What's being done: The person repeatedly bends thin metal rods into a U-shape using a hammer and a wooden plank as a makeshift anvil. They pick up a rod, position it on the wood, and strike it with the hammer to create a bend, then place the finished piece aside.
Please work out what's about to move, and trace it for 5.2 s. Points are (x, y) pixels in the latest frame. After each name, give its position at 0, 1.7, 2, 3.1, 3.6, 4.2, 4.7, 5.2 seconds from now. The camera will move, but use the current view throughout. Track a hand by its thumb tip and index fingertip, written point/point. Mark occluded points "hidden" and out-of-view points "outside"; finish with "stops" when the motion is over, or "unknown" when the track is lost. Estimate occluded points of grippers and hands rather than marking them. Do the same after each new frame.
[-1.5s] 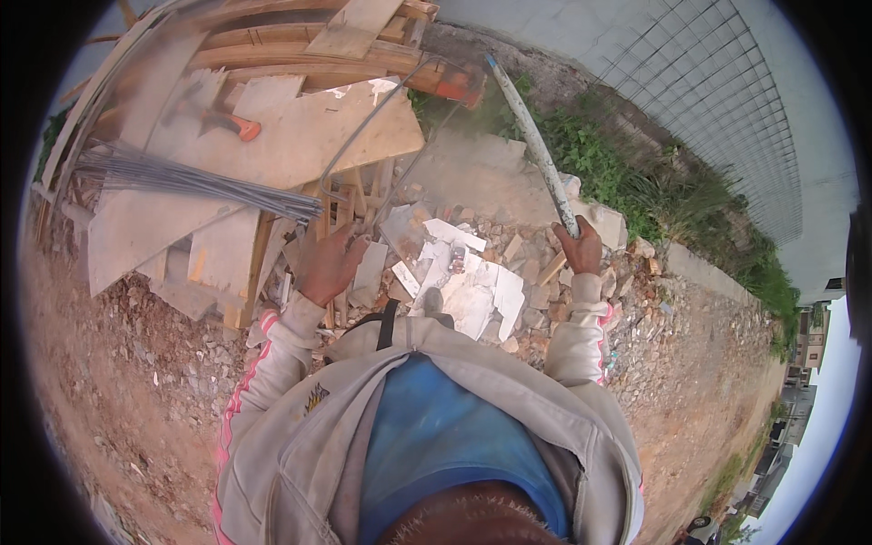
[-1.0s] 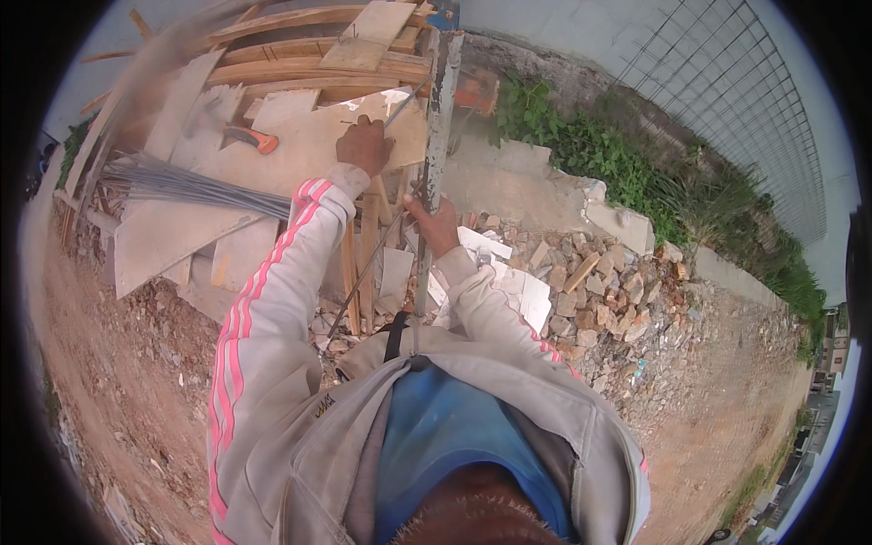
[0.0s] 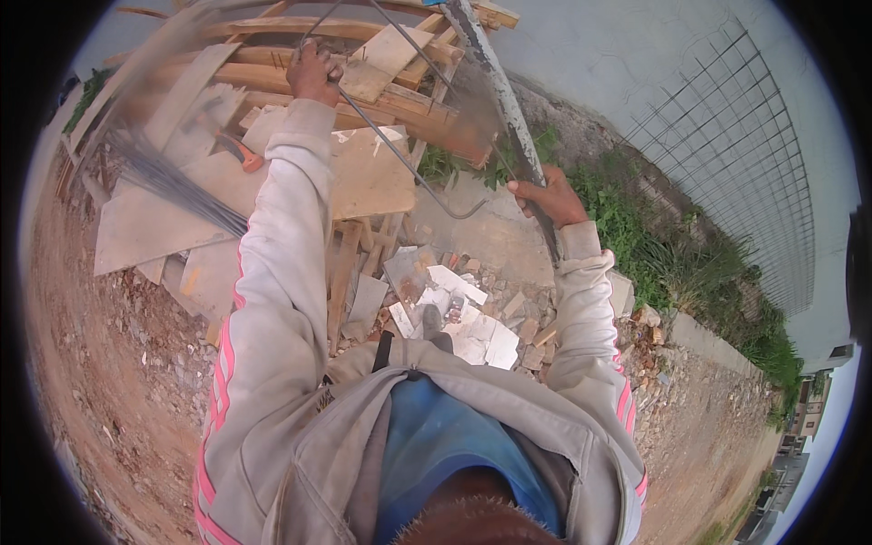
white pipe rebar bender with blue tip: (515, 129) (492, 109) (536, 122) (559, 151) (558, 158) (557, 220) (547, 216) (546, 250)
thin steel rod bent into a stirrup: (357, 106) (378, 87) (395, 97) hidden hidden (418, 105) stops
left hand: (311, 39)/(318, 39) (388, 89)/(357, 69) (384, 88)/(355, 66) unknown
right hand: (510, 186)/(514, 183) (503, 158)/(509, 160) (558, 176)/(564, 175) (590, 147)/(584, 135) (592, 157)/(586, 142) (585, 243)/(594, 236) (590, 269)/(598, 275) (564, 295)/(579, 309)

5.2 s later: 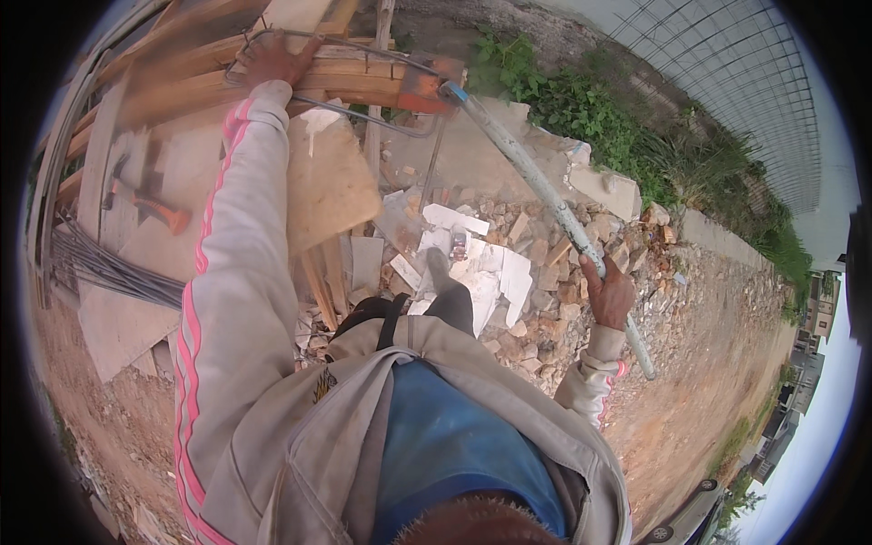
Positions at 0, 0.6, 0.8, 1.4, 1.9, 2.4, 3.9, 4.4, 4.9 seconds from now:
white pipe rebar bender with blue tip: (553, 203) (529, 234) (530, 224) (523, 184) (480, 114) (492, 68) (485, 71) (488, 74) (556, 90)
thin steel rod bent into a stirrup: (357, 48) (365, 46) (359, 45) (368, 53) (388, 44) (326, 84) (398, 172) stops
left hand: (320, 43)/(277, 29) (322, 41)/(278, 27) (321, 42)/(278, 28) (337, 42)/(329, 31) (326, 46)/(313, 39) (295, 124)/(281, 143) (354, 99)/(353, 90) (356, 98)/(350, 87) (356, 97)/(348, 84)
right hand: (582, 258)/(599, 267) (541, 288)/(561, 303) (545, 287)/(563, 302) (533, 238)/(545, 239) (459, 135)/(457, 140) (475, 87)/(475, 90) (477, 95)/(483, 99) (481, 92)/(488, 96) (587, 142)/(584, 131)

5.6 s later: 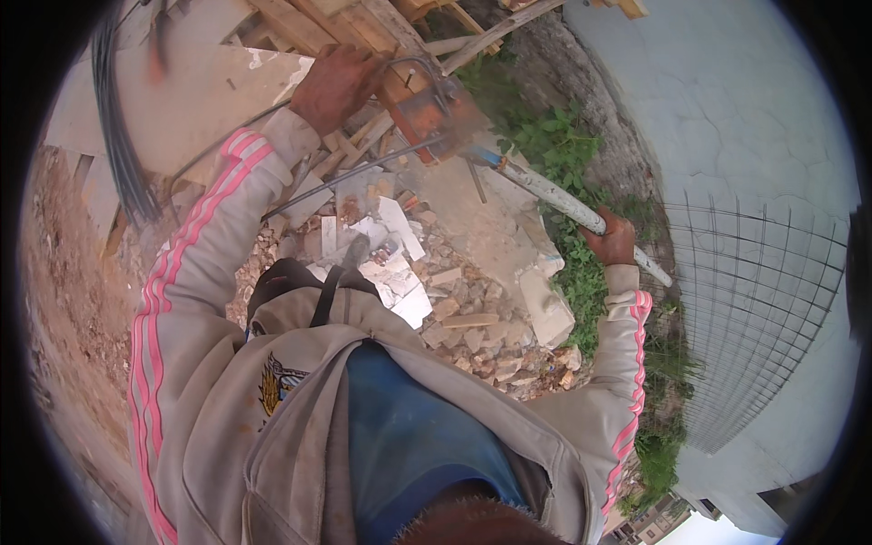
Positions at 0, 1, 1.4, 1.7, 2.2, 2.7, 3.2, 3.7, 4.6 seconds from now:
white pipe rebar bender with blue tip: (565, 204) (542, 248) (501, 292) (482, 309) (444, 316) (432, 322) (356, 331) (330, 333) (389, 352)
thin steel rod bent into a stirrup: (347, 174) (342, 175) (362, 161) (358, 166) (365, 175) (346, 166) (356, 190) (361, 192) (419, 224)
left hand: (374, 78)/(387, 55) (381, 76)/(384, 64) (386, 71)/(387, 63) (392, 74)/(399, 66) (407, 74)/(411, 68) (401, 67)/(405, 61) (413, 74)/(415, 73) (415, 74)/(417, 72) (395, 250)/(409, 230)
right hand: (581, 228)/(594, 216) (542, 272)/(558, 266) (490, 311)/(512, 316) (462, 322)/(488, 340) (402, 370)/(435, 377) (384, 448)/(386, 450) (277, 435)/(284, 446) (252, 414)/(269, 427) (314, 397)/(318, 400)

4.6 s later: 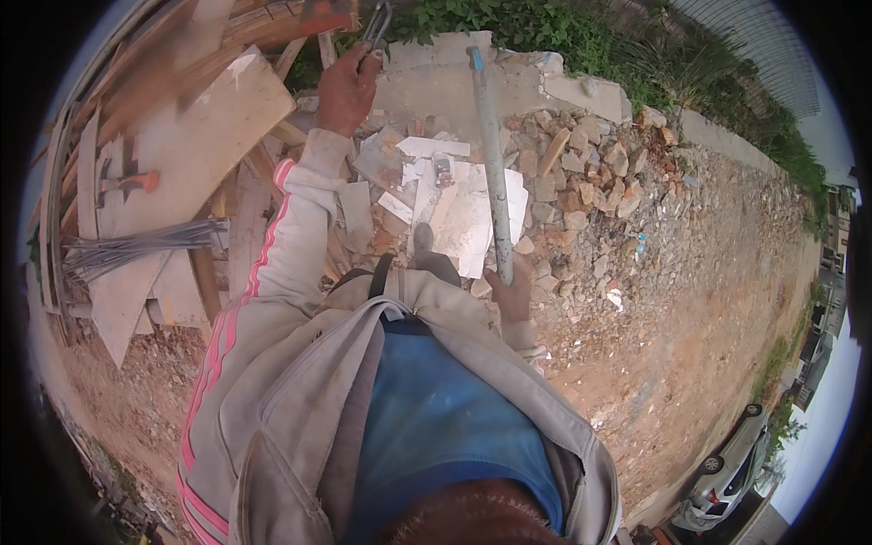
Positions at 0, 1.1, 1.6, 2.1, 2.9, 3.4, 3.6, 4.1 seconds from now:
white pipe rebar bender with blue tip: (493, 170) hidden (450, 211) (461, 179) (477, 135) (491, 87) stops
straight thin steel rod: hidden hidden hidden (129, 251) (102, 208) (177, 69) (208, 34) (224, 12)
left hand: (380, 59)/(376, 48) (153, 243)/(158, 255) (161, 255)/(170, 257) (140, 245)/(144, 241) (161, 174)/(170, 172) (151, 66)/(157, 58) (191, 28)/(200, 24) (199, 6)/(198, 17)
right hand: (484, 273)/(492, 276) (387, 254)/(395, 248) (351, 267)/(360, 260) (366, 268)/(374, 262) (496, 215)/(501, 215) (496, 177)/(504, 182) (494, 172)/(503, 179) (502, 170)/(514, 173)

